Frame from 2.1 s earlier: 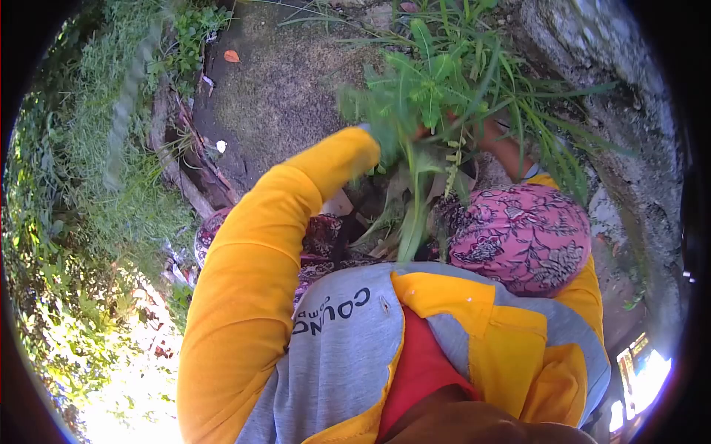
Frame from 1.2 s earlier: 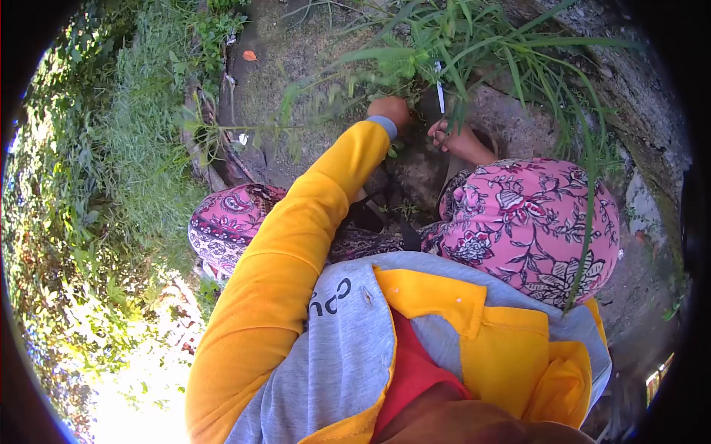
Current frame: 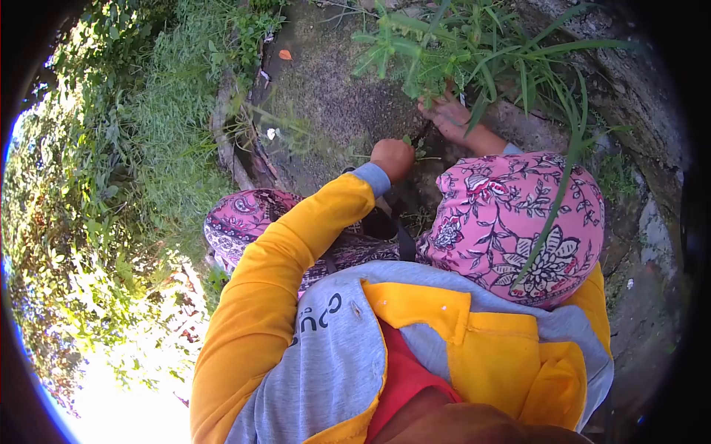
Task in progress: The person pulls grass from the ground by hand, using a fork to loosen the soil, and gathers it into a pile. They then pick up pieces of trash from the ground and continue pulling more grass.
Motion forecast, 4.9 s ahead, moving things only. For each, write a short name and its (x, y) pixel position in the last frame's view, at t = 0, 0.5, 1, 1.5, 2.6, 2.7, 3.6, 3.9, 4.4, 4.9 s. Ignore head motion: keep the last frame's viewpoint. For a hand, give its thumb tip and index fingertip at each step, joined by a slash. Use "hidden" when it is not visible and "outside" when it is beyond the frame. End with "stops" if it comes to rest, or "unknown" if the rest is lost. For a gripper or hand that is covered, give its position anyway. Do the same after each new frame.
bunch of green grass and weeds: (333, 147) (367, 111) (387, 78) (381, 105) (379, 139) (377, 138) (428, 76) (436, 45) (419, 53) (417, 81)
left hand: (408, 160)/(401, 161) (434, 121)/(432, 118) (439, 87)/(440, 83) (443, 103)/(442, 98) (447, 133)/(428, 131) (450, 130)/(431, 128) (518, 79)/(520, 75) (510, 50)/(512, 41) (488, 47)/(483, 46) (484, 56)/(479, 56)
right hand: (436, 120)/(425, 103) (442, 105)/(443, 105) (467, 123)/(475, 124) (459, 93)/(448, 96) (516, 66)/(515, 52) (544, 68)/(544, 54) (535, 119)/(532, 112) (527, 106)/(522, 98) (512, 61)/(508, 44) (522, 62)/(526, 50)

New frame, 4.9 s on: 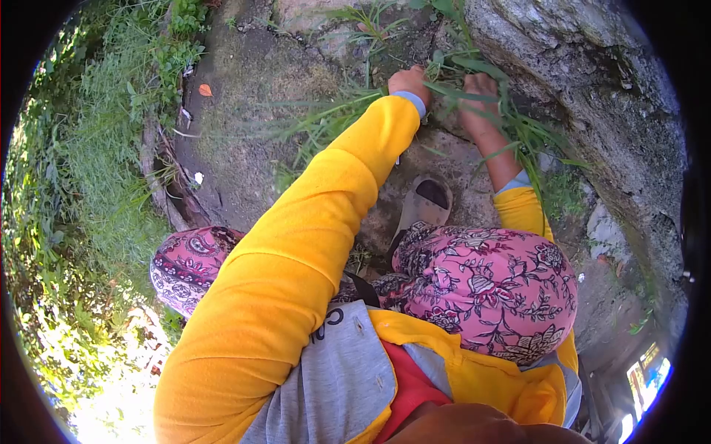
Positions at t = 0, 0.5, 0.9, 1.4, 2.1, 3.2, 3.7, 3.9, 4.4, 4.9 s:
bunch of green grass and weeds: (344, 117) (336, 136) (403, 139) (395, 133) (345, 126) (338, 134) (418, 137) (347, 117) (343, 115) (333, 152)
left hand: (421, 84)/(415, 83) (420, 93)/(419, 92) (427, 95)/(424, 94) (424, 96)/(423, 93) (421, 88)/(420, 88) (419, 96)/(418, 94) (425, 98)/(421, 96) (424, 93)/(419, 92) (427, 97)/(422, 96) (391, 152)/(388, 137)
right hand: (465, 92)/(471, 76) (465, 91)/(472, 99) (463, 102)/(460, 107) (455, 90)/(457, 85) (475, 87)/(474, 86) (488, 106)/(490, 107) (459, 103)/(446, 103) (440, 72)/(424, 72) (434, 77)/(423, 79) (414, 113)/(410, 115)

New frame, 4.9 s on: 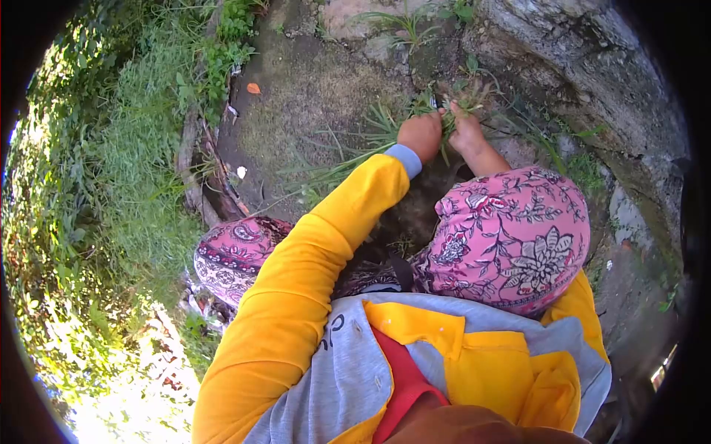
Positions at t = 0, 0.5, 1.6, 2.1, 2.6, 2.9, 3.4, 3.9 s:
bunch of green grass and weeds: (383, 135) (424, 158) (444, 146) (463, 133) (452, 152) (485, 158) (502, 149) (513, 162)
left hand: (436, 132)/(432, 121) (427, 101)/(416, 100) (444, 57)/(439, 52) (415, 47)/(410, 49) (421, 53)/(413, 60) (427, 73)/(418, 83) (408, 92)/(391, 100) (364, 91)/(334, 104)
right hand: (451, 102)/(448, 105) (448, 117)/(445, 117) (456, 92)/(456, 88) (472, 76)/(473, 79) (457, 122)/(459, 119) (502, 120)/(503, 114) (541, 133)/(539, 133) (539, 136)/(537, 135)

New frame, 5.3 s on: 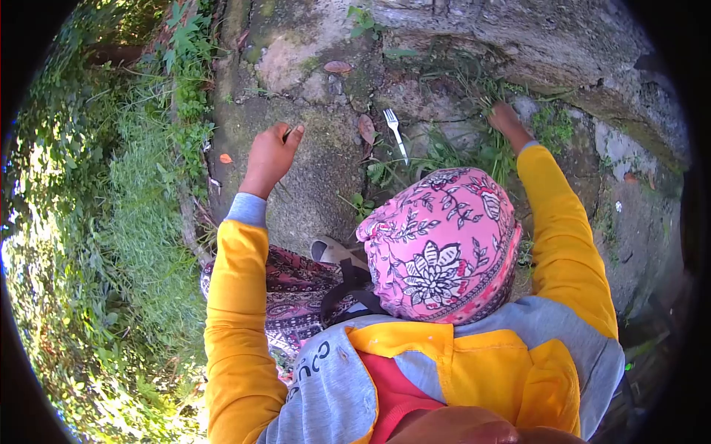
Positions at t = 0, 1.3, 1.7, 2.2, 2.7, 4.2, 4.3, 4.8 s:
bunch of green grass and weeds: (483, 139) (478, 162) (509, 159) (526, 163) (526, 166) (547, 328) (543, 342) (522, 298)
left hand: (300, 128)/(283, 141) (301, 137)/(283, 148) (303, 141)/(283, 151) (300, 145)/(281, 154) (300, 147)/(281, 157) (287, 148)/(265, 154) (282, 151)/(264, 154) (287, 173)/(284, 167)
right hand: (486, 110)/(491, 107) (479, 144)/(479, 138) (525, 116)/(525, 107) (557, 115)/(564, 112) (553, 112)/(562, 113) (546, 309)/(550, 300) (524, 313)/(524, 310) (528, 274)/(528, 258)

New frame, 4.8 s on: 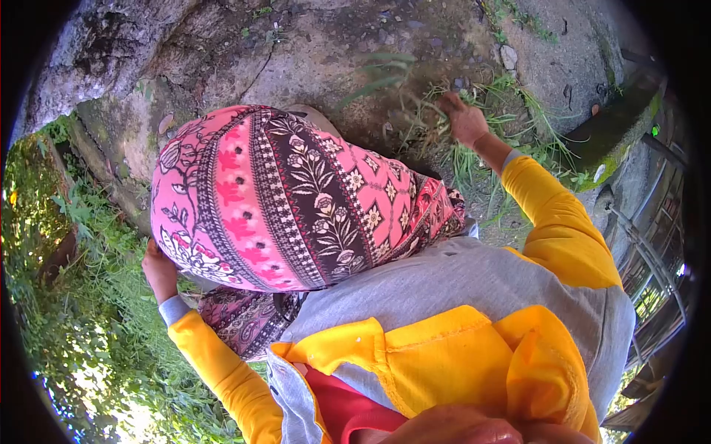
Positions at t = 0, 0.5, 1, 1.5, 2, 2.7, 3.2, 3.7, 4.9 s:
bunch of green grass and weeds: (472, 144) (476, 139) (471, 139) (456, 144) (472, 126) (493, 116) (494, 124) (501, 129) (509, 173)
left hand: (164, 242)/(162, 240) (157, 220)/(152, 235) (149, 193)/(143, 206) (181, 141)/(174, 146) (184, 156)/(179, 162) (173, 188)/(178, 180) (183, 219)/(182, 214) (180, 219)/(175, 215) unknown
right hand: (455, 117)/(441, 103) (469, 106)/(467, 101) (468, 103)/(469, 104) (444, 107)/(443, 102) (475, 84)/(475, 83) (518, 76)/(516, 75) (507, 80)/(505, 80) (529, 93)/(529, 93) (542, 140)/(544, 137)

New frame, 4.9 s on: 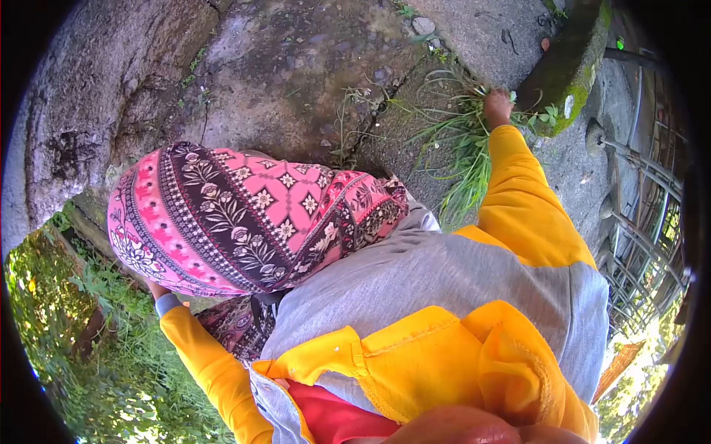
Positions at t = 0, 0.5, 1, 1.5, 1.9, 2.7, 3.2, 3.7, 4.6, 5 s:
bunch of green grass and weeds: (469, 142) (466, 140) (466, 146) (466, 148) (447, 148) (478, 165) (291, 32) (80, 269) hidden hidden
right hand: (490, 96)/(493, 92) (489, 98)/(490, 98) (486, 104)/(489, 103) (486, 94)/(490, 96) (451, 106)/(453, 105) (490, 113)/(493, 114) (249, 21)/(248, 4) (53, 271)/(53, 267) (114, 274)/(112, 262) (119, 287)/(118, 276)

